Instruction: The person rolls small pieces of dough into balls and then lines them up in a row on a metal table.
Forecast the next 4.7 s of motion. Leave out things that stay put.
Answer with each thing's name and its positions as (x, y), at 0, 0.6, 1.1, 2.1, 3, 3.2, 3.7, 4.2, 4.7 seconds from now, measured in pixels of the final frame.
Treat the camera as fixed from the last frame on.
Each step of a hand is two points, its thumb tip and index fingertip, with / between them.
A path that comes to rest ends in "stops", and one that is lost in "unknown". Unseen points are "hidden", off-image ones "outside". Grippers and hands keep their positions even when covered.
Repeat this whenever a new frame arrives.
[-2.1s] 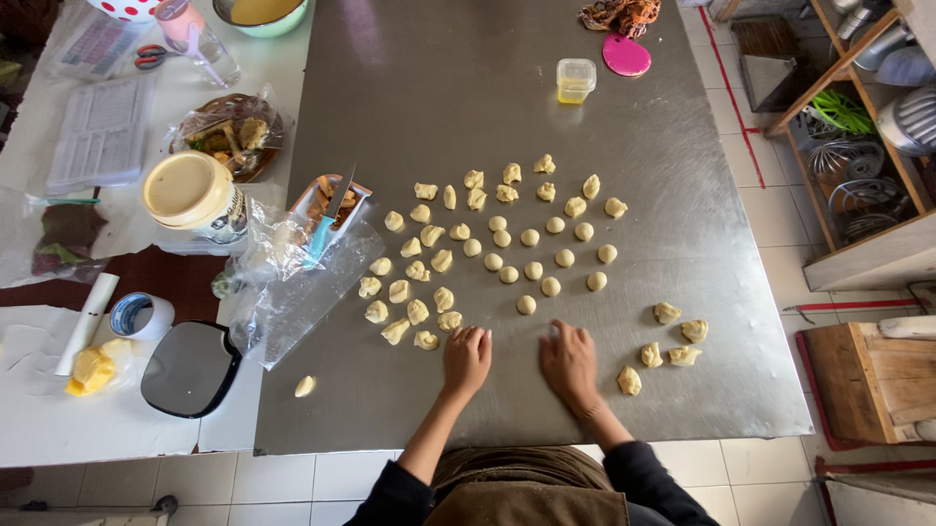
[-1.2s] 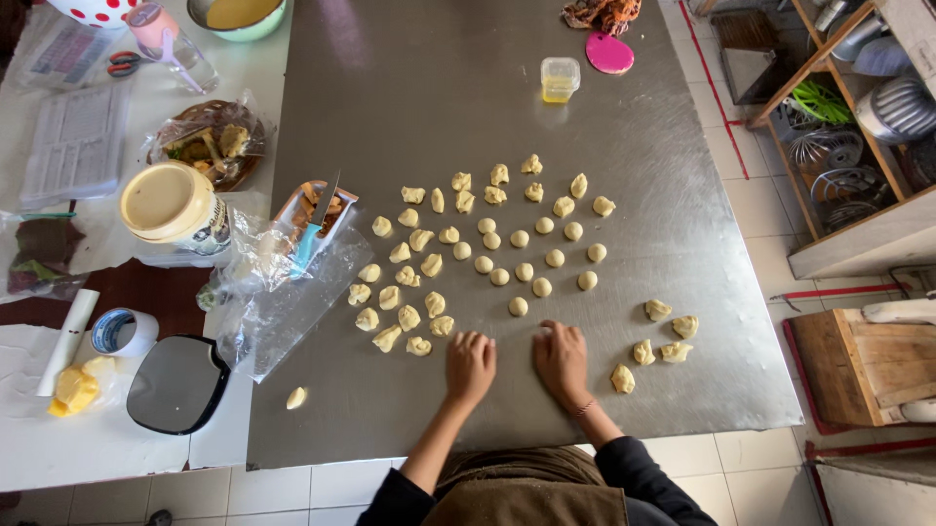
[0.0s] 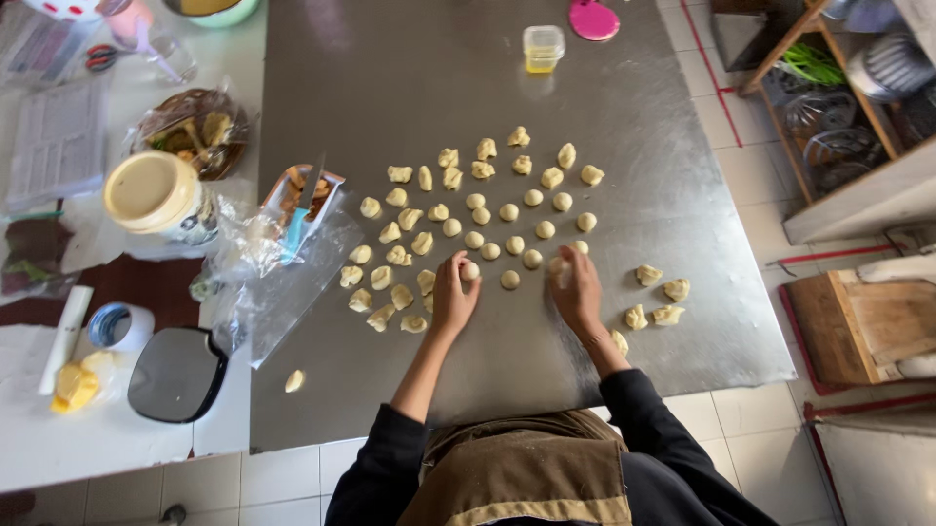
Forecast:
small dough piece: (619, 343) (541, 350) (477, 355) hidden hidden hidden hidden hidden hidden
left hand: (481, 278)/(466, 252) (621, 336)/(619, 309) (490, 350)/(478, 337) (472, 325)/(469, 333) (470, 335)/(465, 331) (494, 326)/(491, 326) (494, 345)/(492, 347) (493, 334)/(491, 341) (499, 341)/(494, 349)
right hand: (551, 275)/(564, 248) (639, 290)/(646, 278) (529, 326)/(533, 308) (565, 314)/(565, 303) (564, 324)/(566, 314) (517, 337)/(522, 325) (526, 354)/(525, 341) (525, 341)/(526, 329) (523, 343)/(523, 330)

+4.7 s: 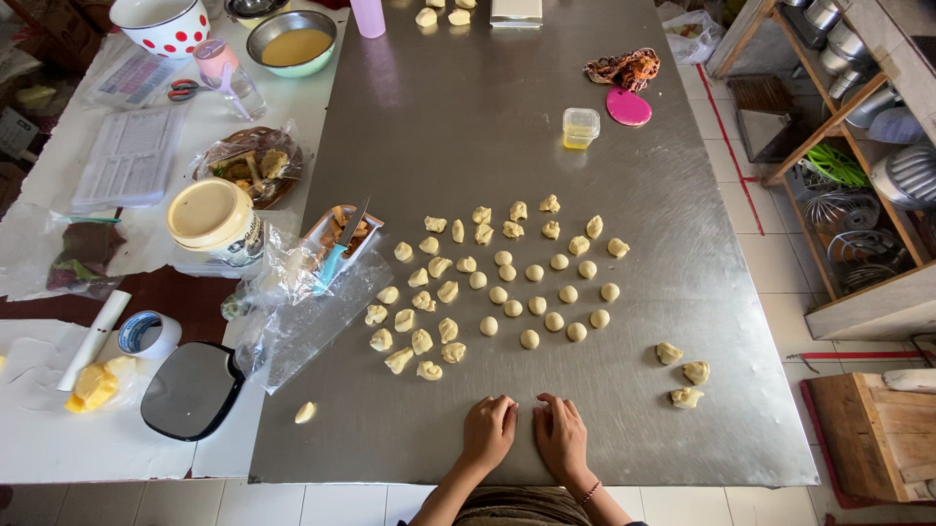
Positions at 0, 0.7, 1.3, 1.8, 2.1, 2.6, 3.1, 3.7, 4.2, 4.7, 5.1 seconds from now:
left hand: (516, 405)/(510, 413) (517, 404)/(511, 412) (517, 404)/(511, 413) (517, 407)/(511, 415) (516, 409)/(511, 417) (515, 404)/(511, 410) (487, 397)/(482, 401) (508, 396)/(502, 404) (506, 412)/(500, 418) (509, 410)/(502, 413) (518, 396)/(513, 392)
right hand: (540, 410)/(541, 397) (540, 409)/(542, 395) (539, 409)/(541, 397) (539, 411)/(542, 399) (540, 415)/(542, 402) (549, 400)/(550, 390) (559, 392)/(566, 378) (531, 411)/(534, 395) (533, 424)/(536, 408) (540, 419)/(544, 407) (532, 397)/(537, 380)

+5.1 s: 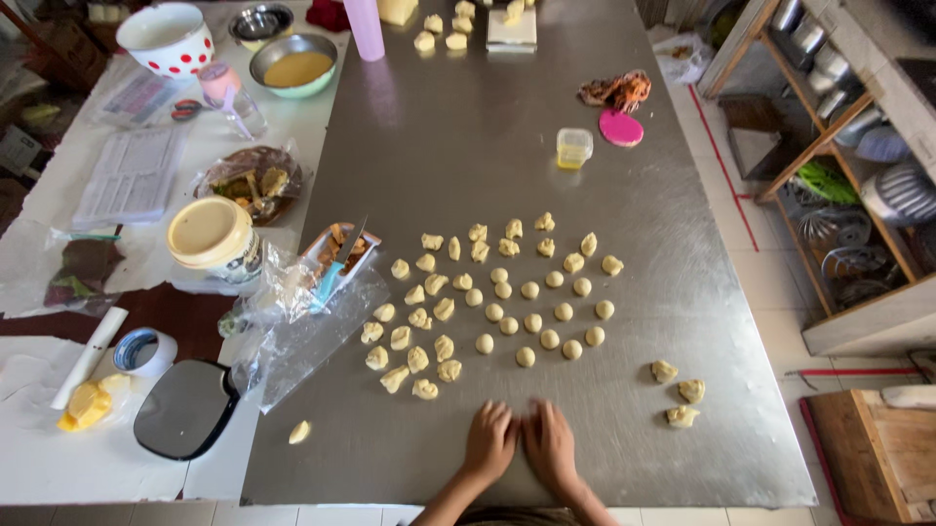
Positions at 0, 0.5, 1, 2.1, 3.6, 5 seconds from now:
small dough piece: hidden hidden hidden (478, 433) (487, 397) (487, 397)
small dough piece: hidden hidden hidden (563, 448) (604, 378) (604, 378)
small dough piece: (663, 371) (663, 371) (663, 371) (663, 371) (576, 455) hidden
small dough piece: (690, 390) (690, 390) (690, 390) (690, 390) (665, 461) hidden
left hand: (514, 420)/(509, 416) (514, 436)/(508, 438) (507, 445)/(498, 447) (498, 442)/(466, 413) (558, 448)/(551, 427) (554, 477)/(543, 486)
right hand: (528, 420)/(533, 403) (528, 441)/(533, 426) (539, 448)/(543, 431) (552, 454)/(568, 429) (634, 445)/(633, 432) (597, 480)/(592, 463)

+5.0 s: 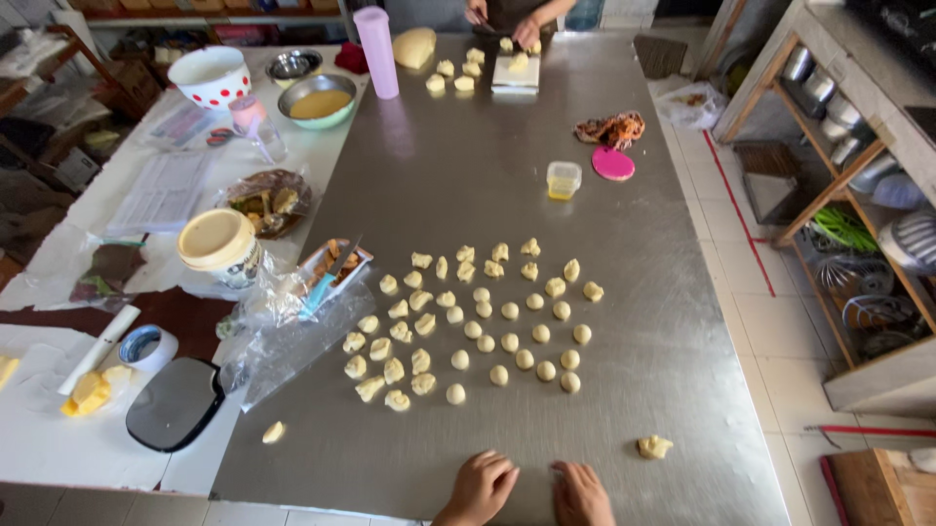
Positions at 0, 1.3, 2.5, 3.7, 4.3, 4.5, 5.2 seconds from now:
left hand: (514, 469)/(504, 478) (530, 433)/(519, 443) (499, 440)/(485, 457) (523, 441)/(513, 452) (490, 445)/(477, 465) (513, 412)/(504, 426) (495, 446)/(481, 463)
right hand: (560, 478)/(555, 461) (536, 435)/(532, 419) (578, 445)/(582, 442) (539, 453)/(541, 450) (574, 453)/(571, 446) (547, 423)/(546, 411) (580, 457)/(575, 450)

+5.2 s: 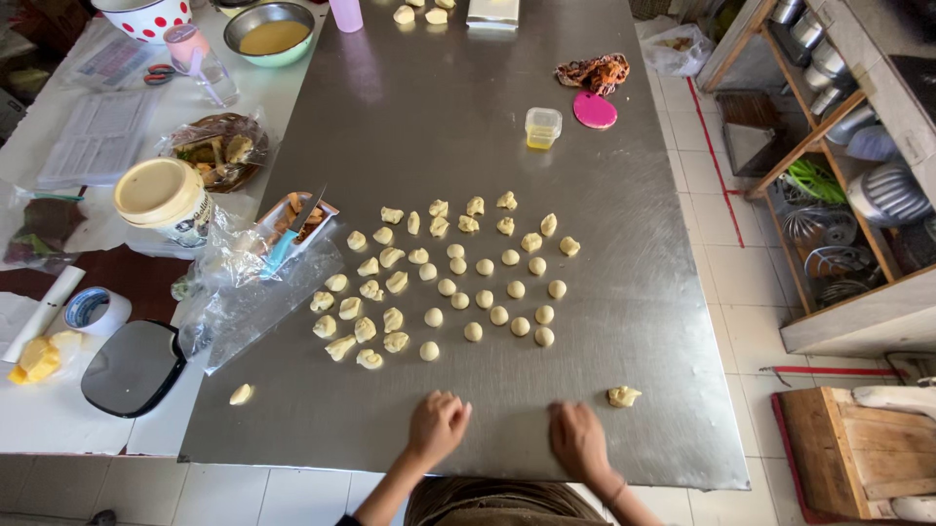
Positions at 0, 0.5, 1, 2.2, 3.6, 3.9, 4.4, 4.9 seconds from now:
small dough piece: hidden (454, 418) (490, 354) stops
small dough piece: hidden (552, 435) (575, 336) stops
left hand: (471, 404)/(458, 421) (469, 419)/(449, 403) (484, 372)/(470, 346) (382, 367)/(376, 371) (405, 363)/(400, 376) (399, 360)/(391, 374) (414, 366)/(404, 385) (404, 386)/(392, 403)
right hand: (555, 412)/(550, 405) (541, 439)/(555, 415) (591, 367)/(612, 339) (540, 366)/(546, 355) (494, 383)/(502, 379) (523, 375)/(537, 364) (485, 380)/(498, 373) (480, 406)/(484, 404)

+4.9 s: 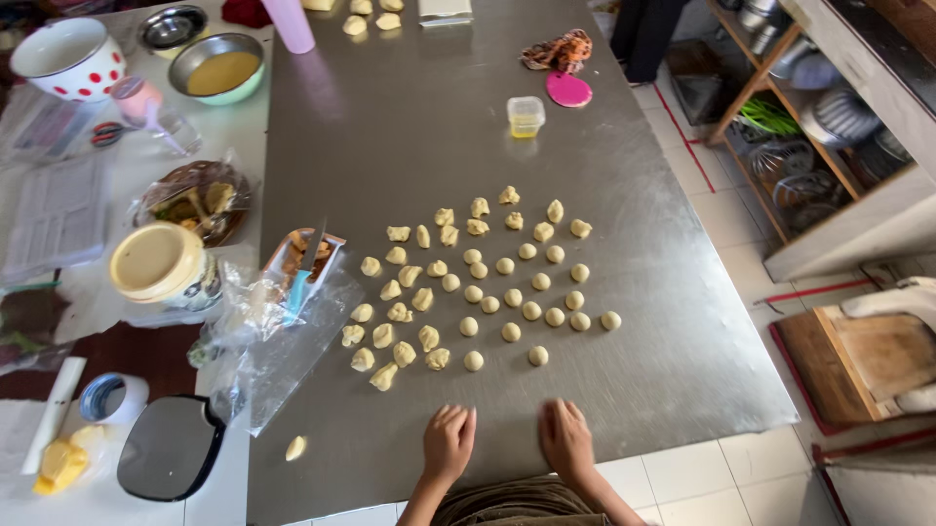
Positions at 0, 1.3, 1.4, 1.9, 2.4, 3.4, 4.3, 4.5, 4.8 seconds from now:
small dough piece: hidden (576, 421) (563, 400) (374, 194) (328, 185) (314, 172) (314, 172) (314, 172) hidden
small dough piece: hidden (452, 429) (432, 400) (332, 190) (320, 193) (302, 179) stops
small dough ball: (450, 282) (450, 282) (450, 282) (450, 282) (450, 282) (450, 282) (448, 253) (351, 169) (332, 175)
small dough ball: (472, 256) (472, 256) (472, 256) (472, 256) (472, 256) (472, 256) (475, 250) (452, 216) (365, 167)
left hand: (466, 408)/(458, 427) (465, 427)/(446, 416) (448, 406)/(429, 391) (341, 193)/(332, 182) (327, 206)/(318, 183) (383, 274)/(387, 253) (444, 262)/(445, 250) (356, 173)/(346, 153) (337, 177)/(333, 158)
right hand: (545, 412)/(548, 409) (575, 427)/(579, 407) (559, 399)/(563, 381) (377, 201)/(376, 189) (346, 199)/(337, 176) (431, 268)/(429, 249) (471, 258)/(466, 242) (450, 221)/(449, 200) (365, 172)/(363, 156)

